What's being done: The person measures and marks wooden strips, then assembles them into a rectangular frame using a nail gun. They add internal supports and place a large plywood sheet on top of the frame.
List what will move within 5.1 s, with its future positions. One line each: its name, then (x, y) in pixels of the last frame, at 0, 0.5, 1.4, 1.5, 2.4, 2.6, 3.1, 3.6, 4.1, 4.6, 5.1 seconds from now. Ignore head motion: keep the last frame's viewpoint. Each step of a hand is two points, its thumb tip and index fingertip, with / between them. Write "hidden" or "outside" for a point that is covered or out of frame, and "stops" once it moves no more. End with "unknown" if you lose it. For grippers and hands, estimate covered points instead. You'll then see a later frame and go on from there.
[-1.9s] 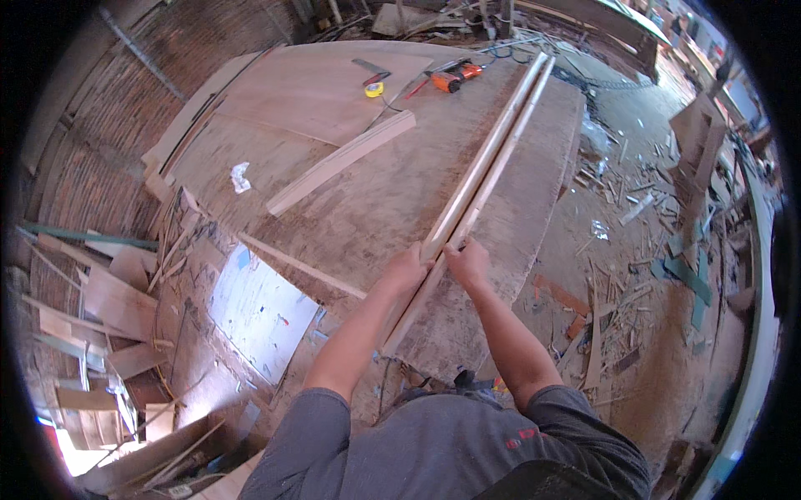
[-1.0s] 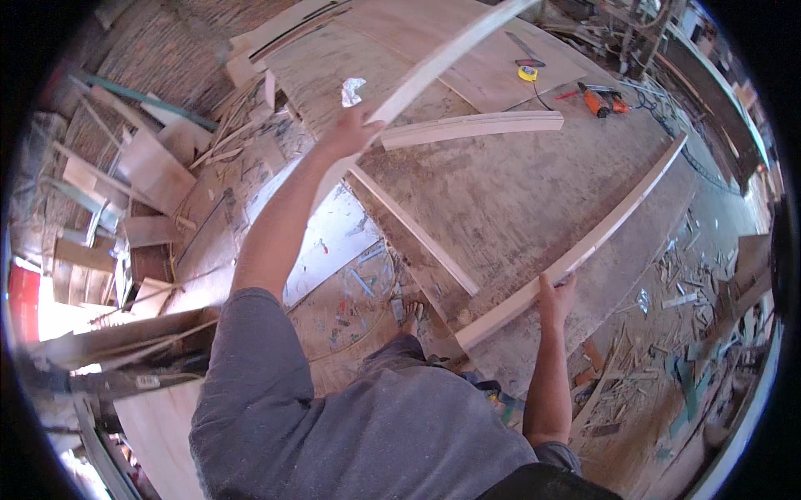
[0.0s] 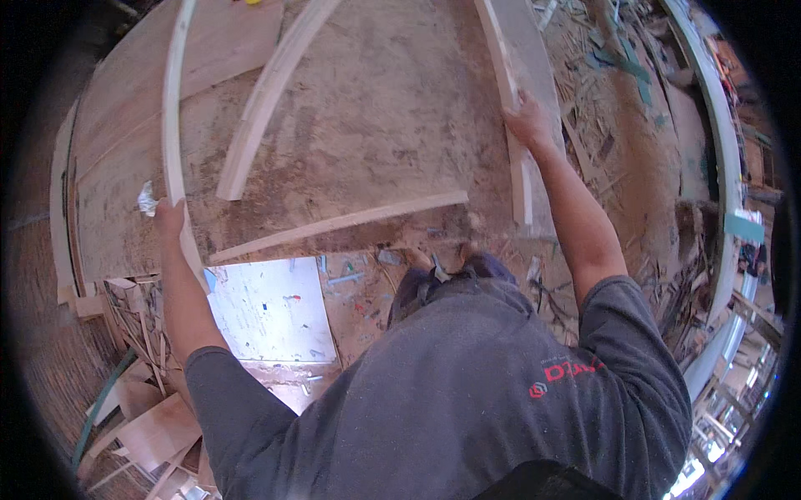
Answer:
long wooden strip: (171, 100) (152, 121) stops
long wooden strip: (501, 62) (503, 80) (528, 77) (525, 77) (523, 38) stops
short wooden strip: (338, 222) (338, 222) (434, 204) stops
left hand: (185, 198)/(172, 200) (258, 176)/(224, 163) (494, 208)/(496, 199) (498, 206)/(503, 195) (556, 211)/(526, 149) (571, 187)/(525, 133) (552, 96)/(518, 79) (495, 20)/(459, 31) (466, 6)/(421, 11) (474, 27)/(428, 32) (470, 21)/(431, 27)
right hand: (504, 110)/(521, 90) (499, 137)/(514, 125) (530, 120)/(535, 112) (526, 119)/(530, 111) (565, 114)/(555, 116) (582, 132)/(573, 142) (616, 137)/(610, 145) (588, 57)/(584, 55) outside outside unknown

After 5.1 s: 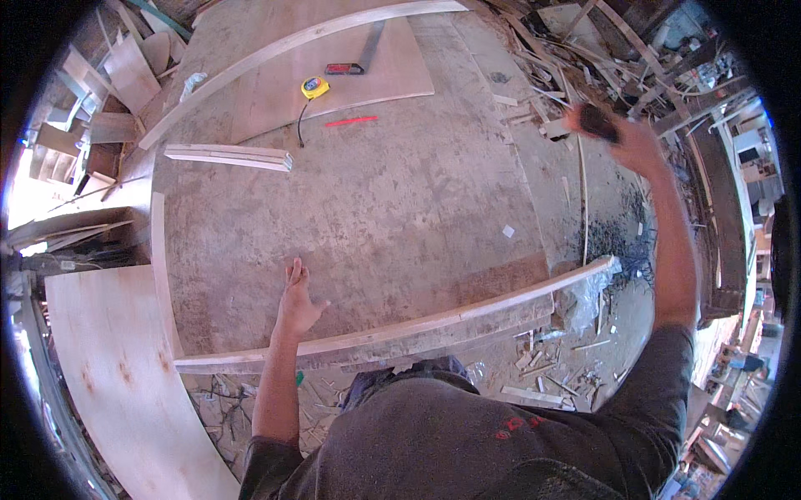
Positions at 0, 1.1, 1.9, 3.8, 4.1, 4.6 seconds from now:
long wooden strip: (419, 326) (419, 326) (419, 326) (419, 326) (419, 326) (366, 319)
short wooden strip: (161, 275) (161, 275) (161, 275) (161, 275) (161, 275) (174, 293)
orange nail gun: (601, 124) outside (189, 417) (208, 282) (204, 290) (204, 290)
left hand: (325, 305)/(303, 265) (157, 323)/(158, 319) (190, 415)/(204, 411) (176, 350)/(175, 328) (181, 350)/(182, 333) (191, 349)/(192, 340)
right hand: (608, 143)/(603, 111) (356, 488)/(354, 487) (210, 428)/(201, 407) (218, 300)/(208, 273) (198, 366)/(188, 348) (197, 362)/(186, 353)

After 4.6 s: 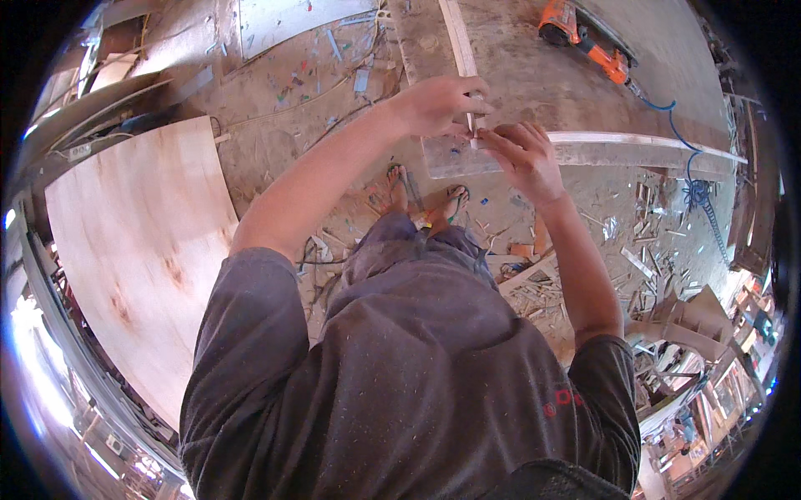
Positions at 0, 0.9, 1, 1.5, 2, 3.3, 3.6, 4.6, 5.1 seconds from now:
short wooden strip: (457, 35) (455, 36) (460, 34) (430, 4) (446, 24) (448, 26) (448, 26) (458, 25) (458, 25)
left hand: (464, 135)/(490, 114) (466, 135)/(486, 114) (469, 135)/(487, 114) (455, 125)/(469, 102) (465, 129)/(481, 107) stops

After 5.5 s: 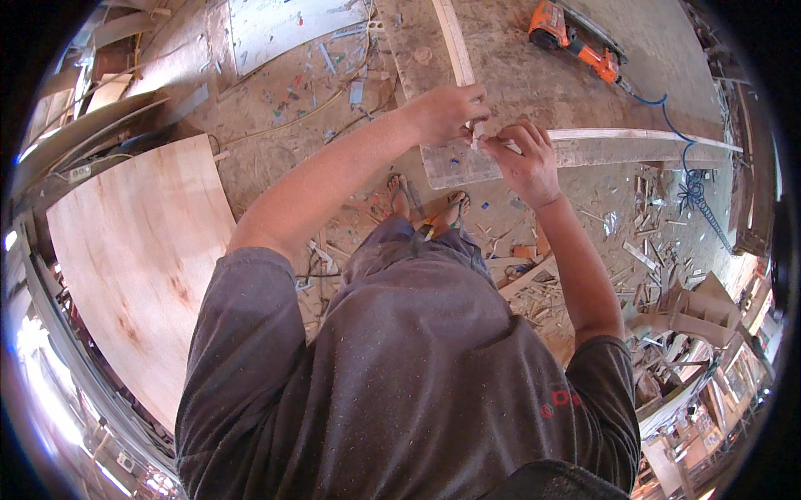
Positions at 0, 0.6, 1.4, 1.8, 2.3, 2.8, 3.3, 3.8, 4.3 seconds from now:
orange nail gun: (576, 41) (576, 41) (576, 41) (576, 41) (576, 41) (576, 41) (576, 41) (562, 31) (638, 45)
right hand: (496, 152)/(487, 144) (493, 150)/(486, 139) (490, 149)/(487, 140) (492, 150)/(486, 140) (494, 151)/(485, 142) (493, 151)/(485, 141) (580, 76)/(585, 60) (587, 58)/(590, 38) (649, 75)/(654, 53)

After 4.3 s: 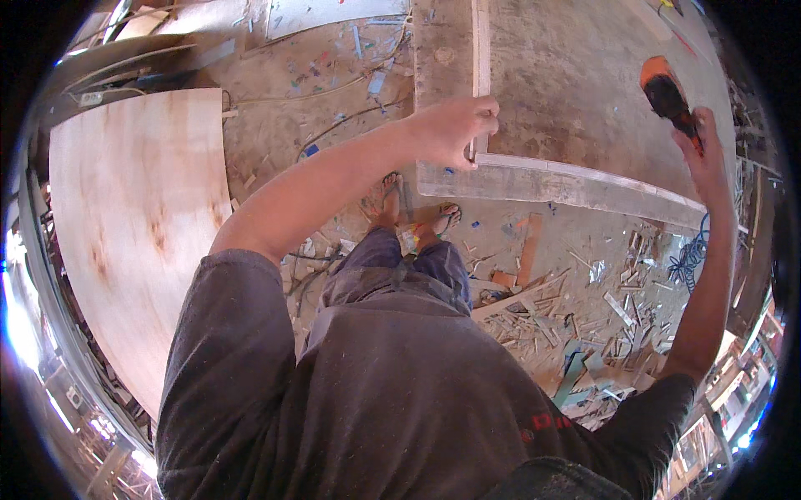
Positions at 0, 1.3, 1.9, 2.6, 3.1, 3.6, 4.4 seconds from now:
orange nail gun: (671, 100) (514, 232) (514, 233) (549, 263) (547, 266) (534, 262) (511, 236)
left hand: (471, 165)/(488, 133) (467, 161)/(488, 130) (468, 160)/(487, 129) (478, 149)/(487, 139) (476, 150)/(487, 138) (461, 154)/(492, 143) (466, 146)/(494, 137)
right hand: (675, 132)/(685, 112) (518, 268)/(504, 215) (518, 266)/(507, 215) (522, 295)/(544, 252) (517, 296)/(542, 254) (526, 293)/(542, 247) (517, 272)/(509, 219)

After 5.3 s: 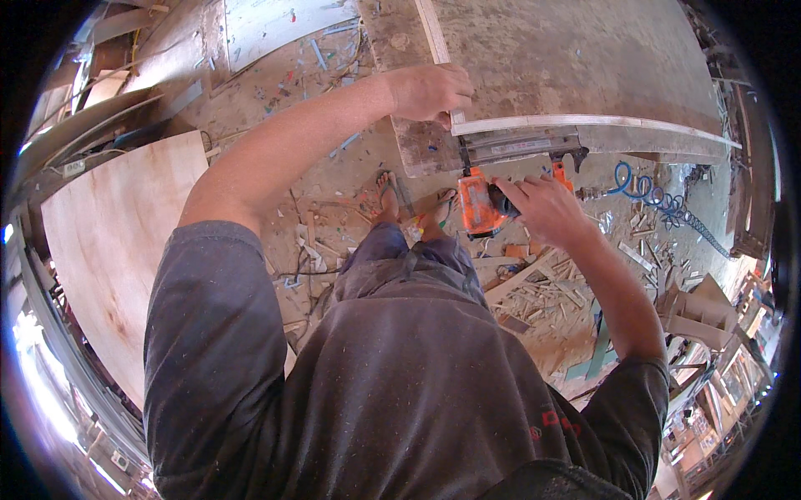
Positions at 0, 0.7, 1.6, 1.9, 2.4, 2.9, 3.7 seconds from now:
short wooden strip: (432, 27) (432, 28) (432, 29) outside stops
orange nail gun: (507, 187) (507, 190) (508, 189) (508, 186) (589, 242) (678, 255) (761, 173)
left hand: (444, 124)/(460, 107) (433, 99)/(473, 102) (434, 98)/(490, 98) (427, 102)/(484, 94) (515, 88)/(540, 52) (609, 111)/(614, 86) (626, 86)/(606, 47)
right hand: (521, 223)/(501, 176) (521, 217)/(498, 179) (519, 219)/(497, 178) (516, 216)/(493, 178) (553, 267)/(565, 217) (641, 267)/(657, 231) (741, 195)/(744, 164)

